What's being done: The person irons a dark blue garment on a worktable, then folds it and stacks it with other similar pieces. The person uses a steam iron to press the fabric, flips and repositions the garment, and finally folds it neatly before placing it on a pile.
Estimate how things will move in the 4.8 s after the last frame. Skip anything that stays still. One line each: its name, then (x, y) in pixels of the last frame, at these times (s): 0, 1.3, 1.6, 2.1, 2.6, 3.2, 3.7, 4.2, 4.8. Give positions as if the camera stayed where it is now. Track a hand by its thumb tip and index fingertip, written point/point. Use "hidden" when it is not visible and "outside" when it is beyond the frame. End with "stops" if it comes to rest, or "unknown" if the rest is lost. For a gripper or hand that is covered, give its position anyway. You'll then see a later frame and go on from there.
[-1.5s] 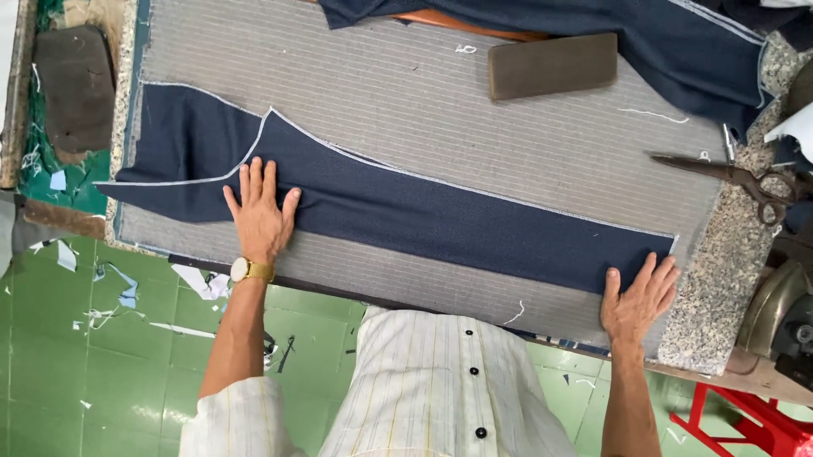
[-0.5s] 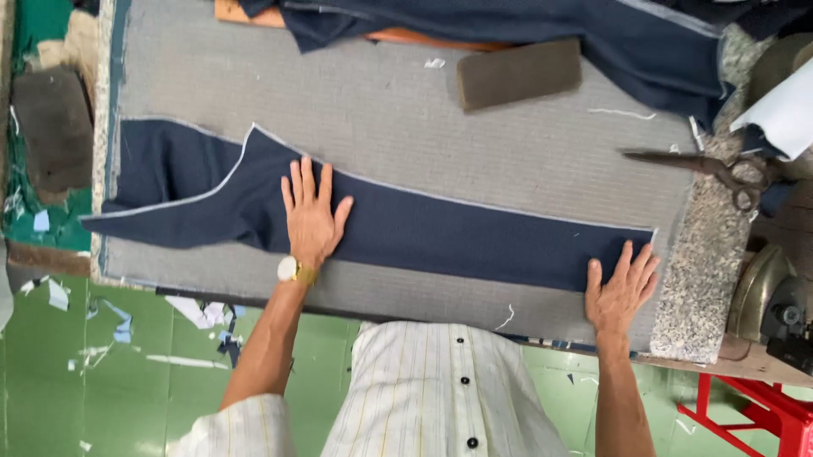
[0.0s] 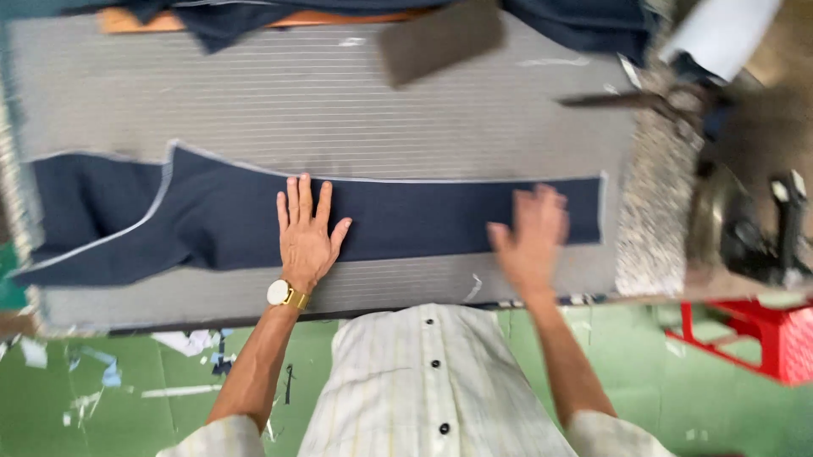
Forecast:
navy trouser panel with white stitched edges: (349, 221) (349, 221) (337, 222) (349, 219) (363, 204) (402, 197) outside outside outside
left hand: (351, 220)/(328, 183) (202, 257)/(168, 251) (107, 279)/(145, 300) (104, 241)/(107, 266) (189, 240)/(185, 243) (125, 177)/(125, 175) outside (224, 11)/(238, 25) outside
right hand: (494, 225)/(520, 193) (571, 234)/(590, 212) (589, 239)/(565, 264) (583, 214)/(590, 236) (600, 240)/(591, 254) (665, 181)/(662, 189) outside (597, 38)/(587, 41) (552, 37)/(536, 44)

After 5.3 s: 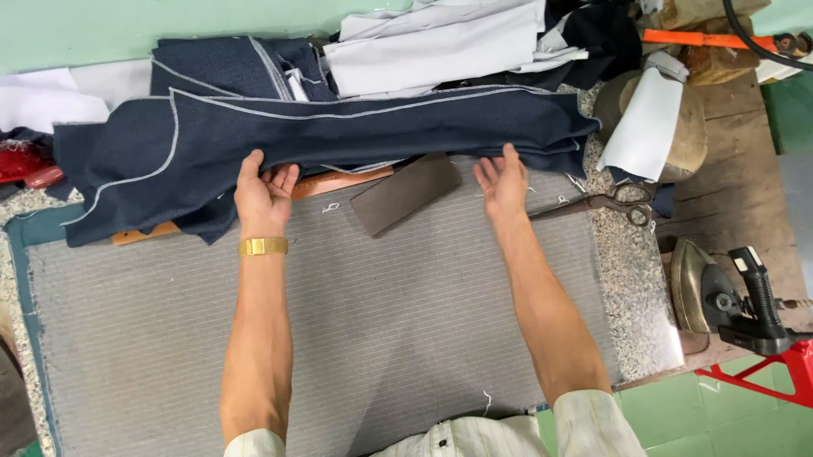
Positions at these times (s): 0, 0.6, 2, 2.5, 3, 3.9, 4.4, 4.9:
navy trouser panel with white stitched edges: (330, 137) (329, 137) (199, 238) (177, 292) (271, 357) (333, 351) (351, 342) (278, 346)
second navy trouser panel with white stitched edges: (368, 163) (378, 160) outside hidden hidden (207, 312) (187, 328) outside
left hand: (259, 150)/(262, 160) (258, 150)/(263, 157) outside outside outside (183, 419)/(184, 407) (158, 410)/(155, 391) outside
right hand: (509, 142)/(511, 157) (525, 106)/(531, 111) (562, 137)/(564, 73) (492, 232)/(512, 176) (640, 317)/(637, 263) (569, 300)/(581, 297) (600, 281)/(620, 254) (644, 288)/(665, 247)

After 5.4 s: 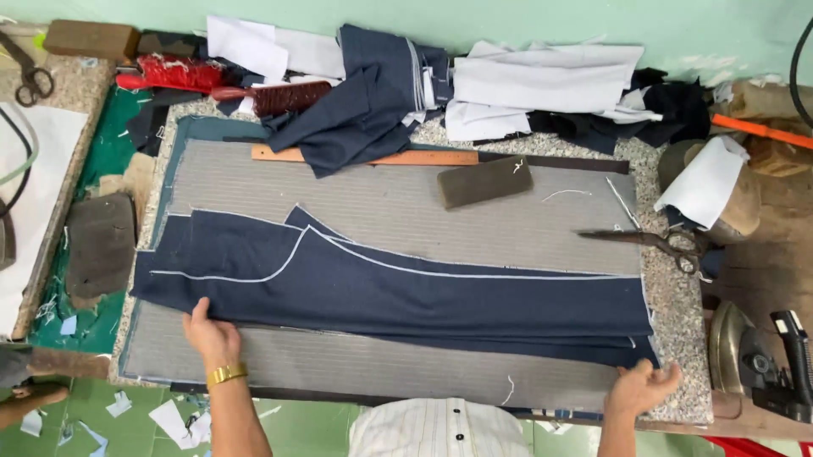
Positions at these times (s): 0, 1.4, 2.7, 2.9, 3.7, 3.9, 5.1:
navy trouser panel with white stitched edges: (394, 300) (329, 292) stops
squarish navy fabric offcut: (337, 129) (368, 104) (383, 185) (428, 223) (409, 291) (401, 286) (252, 243)
long navy fabric strip with blue selvedge: hidden hidden (407, 130) (452, 152) (450, 295) (441, 287) (545, 307)
left hand: (205, 299)/(194, 294) (367, 122)/(355, 101) (345, 154)/(346, 176) (369, 190)/(376, 208) (394, 288)/(393, 280) (376, 282)/(379, 271) (291, 273)/(273, 250)
right hand: (647, 365)/(676, 363) (613, 324)/(636, 330) (619, 335)/(641, 335) (621, 334)/(640, 334) (489, 318)/(507, 293) (452, 319)/(444, 292) (585, 314)/(591, 294)

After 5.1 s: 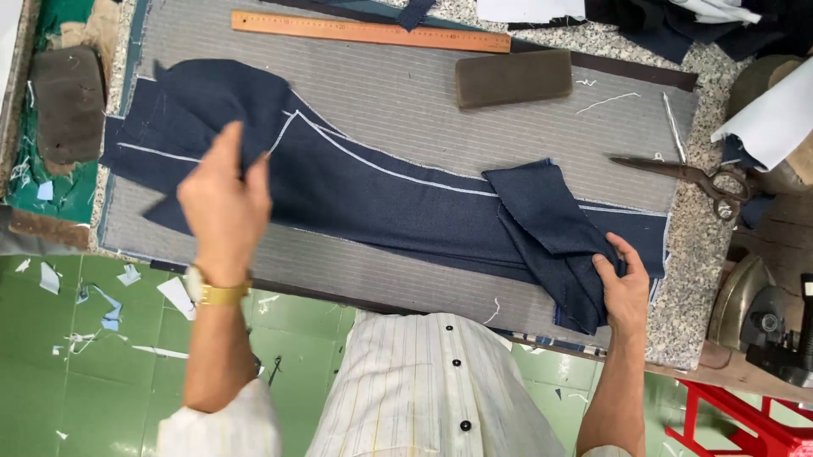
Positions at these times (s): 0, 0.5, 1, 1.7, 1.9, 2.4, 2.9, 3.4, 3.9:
squarish navy fabric offcut: (216, 114) (361, 137) stops
long navy fabric strip with blue selvedge: (553, 241) (557, 242) (563, 251) (535, 199) (507, 180) (447, 217) (445, 215) (433, 211) (446, 214)
left hand: (263, 158)/(240, 126) (446, 211)/(438, 197) (536, 192)/(530, 169) (438, 170)/(437, 164) (376, 161)/(375, 159) (349, 188)/(335, 179) (345, 188)/(344, 192) (318, 186)/(316, 193) (294, 178)/(267, 159)
right hand: (595, 255)/(609, 234) (599, 277)/(627, 259) (586, 309)/(603, 296) (650, 251)/(650, 250) (654, 217)/(662, 205) (548, 248)/(560, 224) (547, 244)/(561, 247) (545, 240)/(548, 228) (620, 233)/(625, 244)

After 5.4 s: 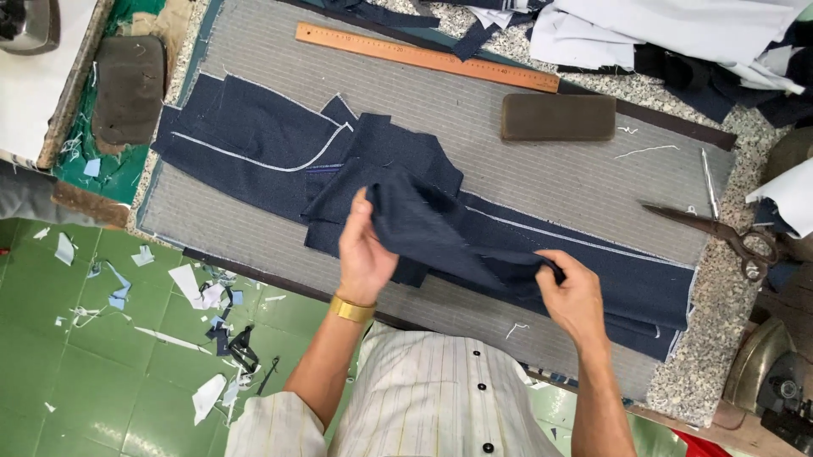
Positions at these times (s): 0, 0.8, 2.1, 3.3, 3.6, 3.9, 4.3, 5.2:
long navy fabric strip with blue selvedge: (438, 235) (419, 221) (441, 224) (530, 246) (531, 244) (533, 241) (533, 240) (519, 77)
left hand: (365, 207)/(371, 189) (294, 189)/(284, 179) (324, 194)/(325, 184) (453, 231)/(466, 209) (436, 224)/(438, 218) (426, 217)/(422, 210) (411, 205)/(415, 197) (419, 202)/(427, 185)
right hand: (546, 271)/(534, 258) (522, 246)/(521, 236) (523, 269)/(529, 267) (661, 269)/(668, 281) (659, 267)/(665, 283) (659, 268)/(664, 267) (663, 269)/(666, 274) unknown

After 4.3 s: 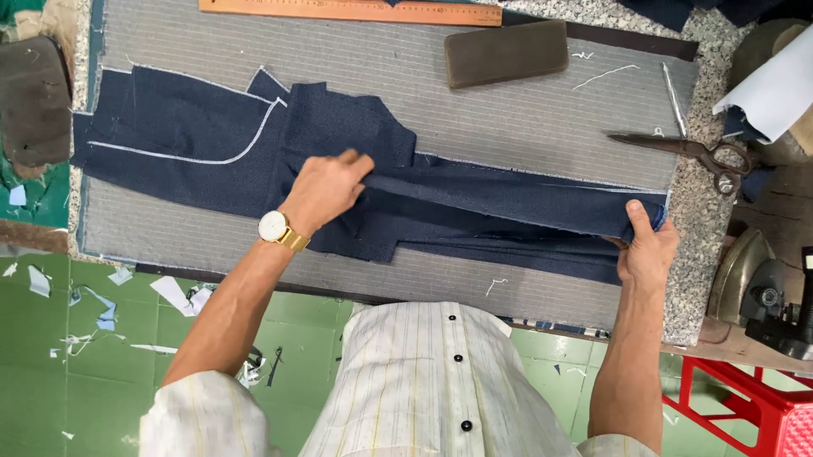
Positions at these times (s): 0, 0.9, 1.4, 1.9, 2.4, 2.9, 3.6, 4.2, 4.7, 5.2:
long navy fabric strip with blue selvedge: (495, 197) (443, 17) outside (516, 109) (435, 205) (438, 204) (444, 201) (470, 205) (396, 214) (455, 166)
left hand: (360, 182)/(362, 173) (365, 178)/(370, 159) (380, 139)/(351, 100) (242, 172)/(251, 124) (279, 219)/(277, 186) (260, 206)/(253, 183) (313, 188)/(299, 185) (388, 214)/(391, 208) (377, 257)/(376, 248) (250, 166)/(253, 128)

